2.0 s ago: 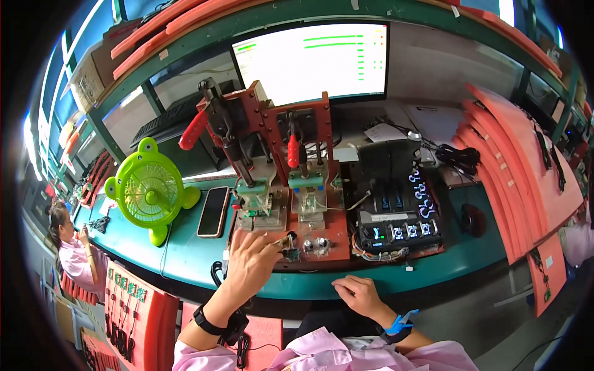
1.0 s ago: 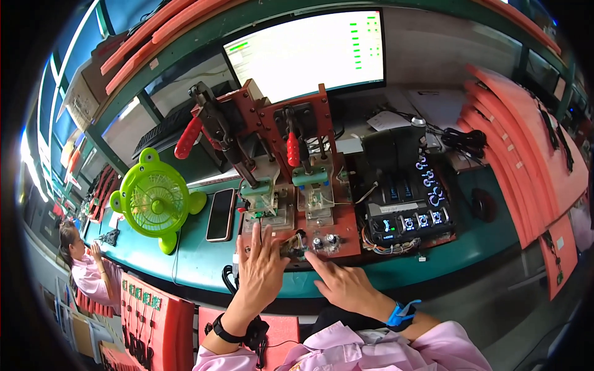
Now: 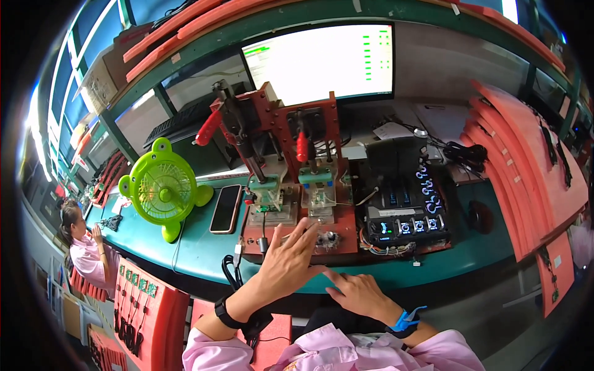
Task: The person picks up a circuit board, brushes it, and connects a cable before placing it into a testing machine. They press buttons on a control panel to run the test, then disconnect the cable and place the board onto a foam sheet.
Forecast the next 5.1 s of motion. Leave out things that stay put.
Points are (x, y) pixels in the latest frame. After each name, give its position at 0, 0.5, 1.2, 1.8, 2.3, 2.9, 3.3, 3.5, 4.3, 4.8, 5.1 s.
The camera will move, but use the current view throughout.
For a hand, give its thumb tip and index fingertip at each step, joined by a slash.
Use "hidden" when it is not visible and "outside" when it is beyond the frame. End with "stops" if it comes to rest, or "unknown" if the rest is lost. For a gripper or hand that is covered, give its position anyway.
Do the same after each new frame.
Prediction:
left hand: (318, 265)/(310, 233) (319, 273)/(313, 238) (333, 270)/(331, 232) (331, 245)/(333, 225) (323, 239)/(322, 233) (351, 285)/(338, 287) (358, 290)/(342, 292) (361, 289)/(346, 291) (361, 286)/(347, 288) (353, 286)/(340, 289) (354, 283)/(341, 287)
right hand: (331, 290)/(327, 265) (356, 278)/(357, 275) (355, 280)/(357, 277) (355, 282)/(356, 280) (356, 284)/(357, 281) (392, 223)/(394, 216) (387, 234)/(391, 228) (389, 233)/(393, 229) (420, 220)/(426, 218) (437, 230)/(439, 226) (441, 209)/(441, 204)

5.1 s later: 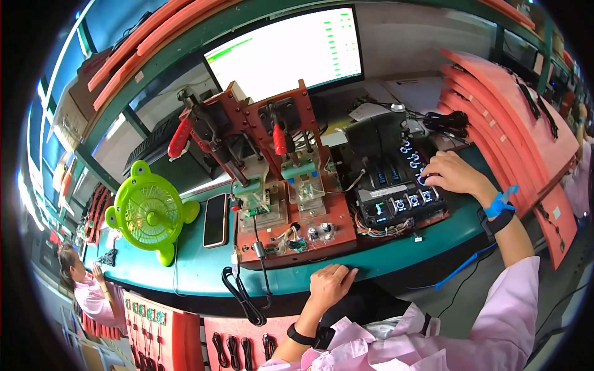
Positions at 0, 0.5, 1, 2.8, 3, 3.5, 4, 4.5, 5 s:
right hand: (432, 180)/(431, 175) (421, 175)/(428, 174) (432, 173)/(428, 170) (410, 145)/(410, 143) (411, 138)/(412, 133) (343, 125)/(351, 120) (338, 127)/(352, 122) (373, 154)/(355, 118) (383, 195)/(379, 146)

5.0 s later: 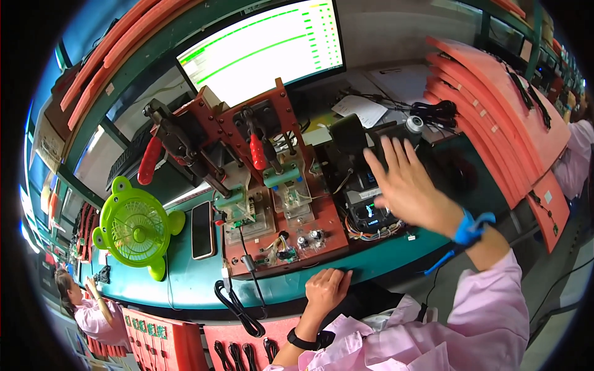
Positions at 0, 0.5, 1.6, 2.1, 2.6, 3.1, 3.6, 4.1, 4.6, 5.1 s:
black throttle grip: (369, 139) (354, 128) (350, 128) (349, 125) (366, 128) stops
right hand: (379, 195)/(374, 143) (314, 132)/(329, 122) (310, 123)/(329, 124) (312, 126)/(326, 122) (333, 92)/(346, 99) (471, 169)/(481, 158) (454, 178)/(451, 166) (461, 171)/(464, 159) stops

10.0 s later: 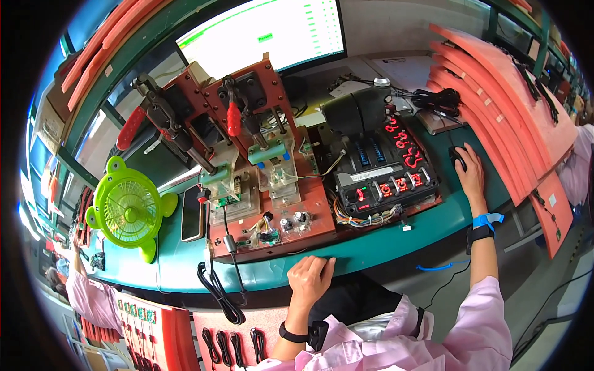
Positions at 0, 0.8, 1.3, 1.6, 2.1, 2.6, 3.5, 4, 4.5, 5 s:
green circuit board with black cable: (227, 200) (227, 200) (227, 200) (227, 200) (227, 200) (227, 200) (227, 200) (227, 200) (227, 200) (229, 180)

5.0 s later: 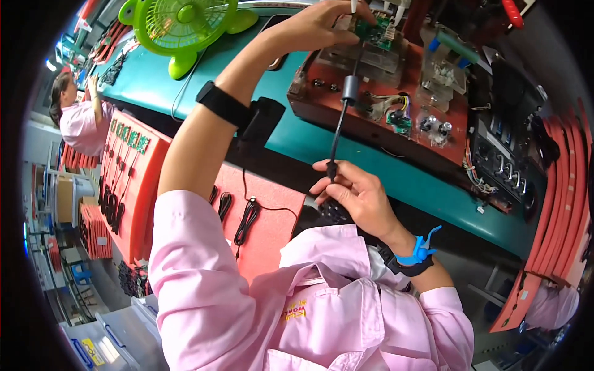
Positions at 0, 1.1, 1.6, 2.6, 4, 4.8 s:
green circuit board with black cable: (375, 30) (246, 311) (246, 310) (250, 308) hidden hidden
left hand: (361, 38)/(371, 17) (253, 305)/(245, 316) (255, 306)/(247, 317) (262, 305)/(249, 316) (425, 224)/(419, 220) (442, 225)/(445, 206)
right hand: (329, 192)/(317, 170) (278, 230)/(271, 228) (282, 220)/(273, 219) outside unknown

